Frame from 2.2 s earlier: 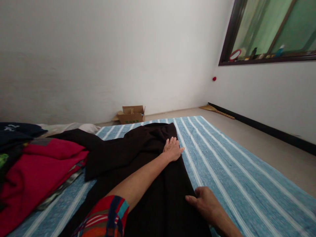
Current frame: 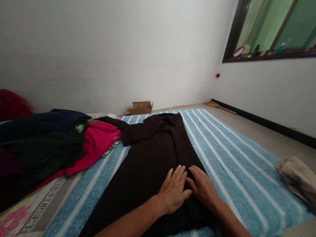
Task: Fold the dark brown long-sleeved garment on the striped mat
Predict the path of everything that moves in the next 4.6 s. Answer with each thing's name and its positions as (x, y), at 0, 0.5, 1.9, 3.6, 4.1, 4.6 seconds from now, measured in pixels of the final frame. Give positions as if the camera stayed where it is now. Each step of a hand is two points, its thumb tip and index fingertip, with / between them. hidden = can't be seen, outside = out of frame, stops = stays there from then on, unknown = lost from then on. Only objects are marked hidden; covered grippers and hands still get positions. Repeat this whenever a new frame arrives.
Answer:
dark brown long-sleeved garment: (158, 155) (158, 157) (154, 149) (154, 144) stops
left hand: (193, 192)/(188, 173) (191, 201)/(186, 176) unknown
right hand: (189, 178)/(188, 169) (187, 181)/(189, 170) (168, 141)/(173, 136) stops

